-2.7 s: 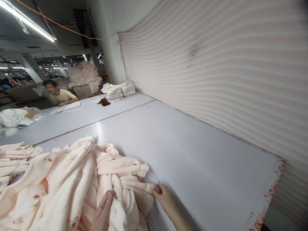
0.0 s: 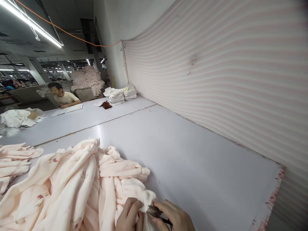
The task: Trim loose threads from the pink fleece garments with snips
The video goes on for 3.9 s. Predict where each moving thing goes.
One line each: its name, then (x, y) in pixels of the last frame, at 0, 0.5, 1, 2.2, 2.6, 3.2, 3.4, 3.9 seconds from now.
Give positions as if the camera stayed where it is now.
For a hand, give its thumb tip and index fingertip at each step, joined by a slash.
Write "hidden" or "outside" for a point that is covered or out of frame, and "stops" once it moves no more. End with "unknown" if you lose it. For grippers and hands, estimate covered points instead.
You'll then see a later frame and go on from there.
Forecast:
black thread snips: (160, 209) (162, 211) (150, 201) (148, 203) (152, 177) (153, 162) (153, 168) (147, 181)
pink fleece garment: (123, 169) (123, 169) (123, 169) (123, 169) (123, 169) (129, 168) (127, 171) (123, 176)
left hand: (137, 208)/(143, 207) (138, 209)/(144, 206) (136, 197)/(138, 204) unknown

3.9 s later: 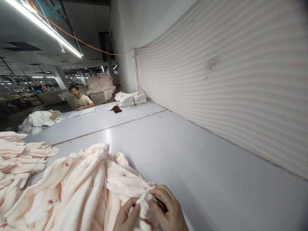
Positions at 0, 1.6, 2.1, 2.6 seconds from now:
black thread snips: (160, 203) (164, 187) (167, 173) (160, 178)
pink fleece garment: hidden (143, 186) (145, 177) (141, 189)
right hand: (152, 200)/(149, 195) (157, 185)/(157, 183) (162, 170)/(162, 174) (153, 176)/(151, 177)

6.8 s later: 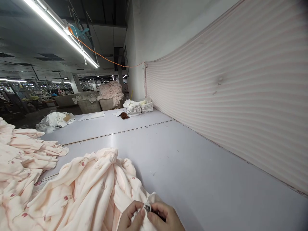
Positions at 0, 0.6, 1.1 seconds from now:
black thread snips: (155, 212) (153, 207) (164, 210)
right hand: (149, 212)/(148, 217) (148, 207)/(149, 216) (153, 205)/(154, 211)

